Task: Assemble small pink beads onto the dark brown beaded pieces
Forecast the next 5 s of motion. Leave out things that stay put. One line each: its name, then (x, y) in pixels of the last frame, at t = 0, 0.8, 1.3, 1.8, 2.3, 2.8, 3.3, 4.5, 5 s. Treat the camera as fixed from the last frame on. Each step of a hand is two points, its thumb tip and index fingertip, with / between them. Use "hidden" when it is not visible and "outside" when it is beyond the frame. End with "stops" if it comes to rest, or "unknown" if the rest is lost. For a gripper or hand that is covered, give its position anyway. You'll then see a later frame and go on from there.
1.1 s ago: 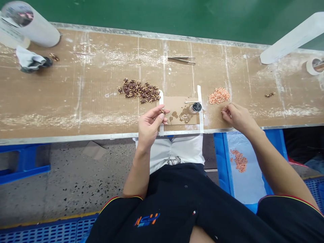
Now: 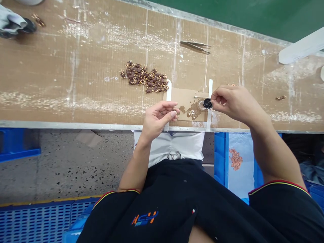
dark brown beaded piece: (175, 109) (175, 109) (176, 110) (188, 125) (189, 131) (187, 131) (188, 132) (185, 129) (185, 128)
small pink bead: (211, 101) (210, 101) (214, 100) (195, 128) hidden hidden hidden hidden hidden
left hand: (178, 112)/(176, 106) (179, 113)/(177, 107) (180, 114)/(176, 109) (194, 134)/(189, 125) (194, 141)/(193, 131) (192, 139)/(192, 131) (189, 135)/(196, 131) (189, 133)/(183, 132) (189, 130)/(181, 126)
right hand: (213, 102)/(215, 105) (211, 102)/(213, 106) (210, 100)/(216, 105) (194, 128)/(199, 134) (192, 134)/(195, 140) (190, 134)/(191, 140) (192, 134)/(189, 140) (189, 133)/(189, 137) (184, 131)/(191, 135)

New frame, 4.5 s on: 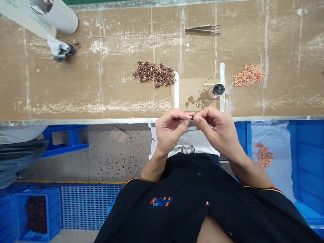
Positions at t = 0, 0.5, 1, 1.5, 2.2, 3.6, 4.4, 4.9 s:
dark brown beaded piece: (192, 117) (191, 116) (192, 116) (194, 118) hidden outside stops
left hand: (194, 119)/(189, 120) (195, 117)/(188, 114) (196, 117)/(188, 115) (197, 117)/(192, 106) (162, 87)/(162, 82) (185, 98)/(182, 93) (185, 103)/(184, 99) (188, 103)/(185, 99)
right hand: (191, 117)/(196, 124) (188, 116)/(199, 124) (189, 116)/(197, 122) (197, 115)/(203, 122) (321, 84)/outside (247, 93)/(251, 93) (233, 93)/(237, 94) (229, 89)/(230, 90)

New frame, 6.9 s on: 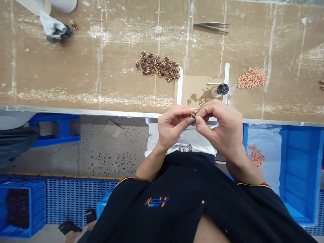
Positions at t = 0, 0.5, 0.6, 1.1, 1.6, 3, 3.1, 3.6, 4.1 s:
dark brown beaded piece: (193, 115) (194, 115) (194, 115) (193, 117) (191, 113) (193, 115) (193, 115) (199, 118) (205, 117)
left hand: (195, 120)/(194, 113) (197, 120)/(194, 114) (197, 120)/(194, 114) (194, 118)/(195, 114) (194, 117)/(191, 110) (196, 117)/(188, 117) (196, 117)/(188, 117) (202, 119)/(194, 118) (190, 114)/(191, 107)
right hand: (198, 116)/(200, 124) (198, 117)/(199, 124) (198, 117)/(199, 124) (196, 118)/(197, 125) (194, 117)/(194, 119) (192, 117)/(197, 126) (190, 118)/(197, 126) (202, 118)/(201, 128) (211, 113)/(206, 127)

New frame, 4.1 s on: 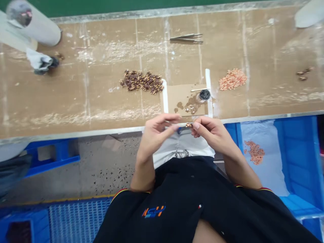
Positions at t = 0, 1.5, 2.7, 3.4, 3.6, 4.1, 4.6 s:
dark brown beaded piece: hidden (137, 103) (167, 102) (157, 108) (159, 107) (165, 106) (169, 106)
left hand: (176, 123)/(176, 117) (136, 106)/(136, 107) (170, 101)/(167, 99) (156, 108)/(154, 104) (148, 111)/(151, 111) (164, 107)/(164, 105) (172, 108)/(170, 103)
right hand: (191, 123)/(194, 134) (232, 90)/(235, 92) (233, 92)/(231, 96) (237, 97)/(240, 98) (239, 96)/(242, 98) (240, 97)/(244, 98) (228, 95)/(230, 96)

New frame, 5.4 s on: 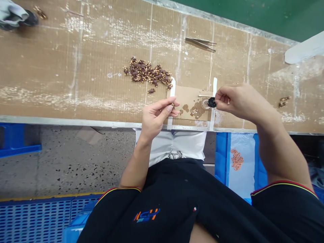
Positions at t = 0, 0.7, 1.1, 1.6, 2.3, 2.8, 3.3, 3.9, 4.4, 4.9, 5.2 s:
dark brown beaded piece: (173, 105) (174, 107) (180, 115) (189, 127) (189, 129) (187, 128) (186, 128) (186, 128) (188, 130) (184, 126) (186, 125)
small pink bead: (215, 100) (215, 100) (206, 117) hidden hidden hidden hidden hidden hidden hidden hidden
left hand: (178, 107)/(176, 99) (179, 108)/(177, 103) (182, 119)/(180, 111) (190, 132)/(192, 123) (190, 134)/(194, 125) (188, 131)/(193, 124) (187, 131)/(193, 124) (186, 131)/(191, 124) (189, 133)/(194, 126) (182, 129)/(183, 119) (186, 128)/(185, 121)
right hand: (217, 104)/(222, 105) (218, 103)/(223, 105) (209, 117)/(211, 122) (193, 128)/(194, 135) (192, 129)/(194, 137) (189, 128)/(192, 134) (185, 128)/(188, 133) (180, 130)/(188, 134) (183, 130)/(191, 130) (186, 131)/(191, 128) (184, 131)/(188, 133)

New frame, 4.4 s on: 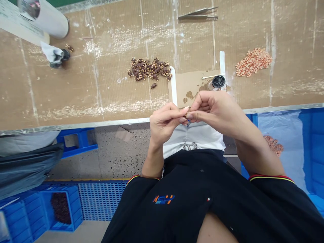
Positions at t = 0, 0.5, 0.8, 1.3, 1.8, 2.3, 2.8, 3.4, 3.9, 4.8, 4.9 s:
dark brown beaded piece: (186, 116) (181, 113) (183, 111) (184, 113) (181, 112) (179, 111) hidden hidden hidden hidden hidden
dark brown beaded piece: (153, 86) (153, 86) (153, 86) (153, 86) (153, 86) (153, 86) hidden hidden (163, 103) (165, 101) (166, 98)
left hand: (189, 119)/(189, 111) (180, 116)/(180, 106) (183, 114)/(183, 108) (185, 115)/(183, 112) (181, 114)/(178, 113) (181, 114)/(179, 113) (158, 85)/(162, 84) (150, 90)/(154, 91) (162, 98)/(160, 98) (164, 102)/(167, 100) (164, 101)/(167, 99)
right hand: (177, 116)/(191, 116) (177, 116)/(191, 114) (176, 116)/(189, 119) (176, 117)/(191, 120) (172, 115)/(187, 118) (169, 116)/(186, 119) (322, 68)/outside (250, 81)/(248, 82) (249, 78)/(246, 84) (250, 80)/(250, 81) (250, 81)/(251, 81)

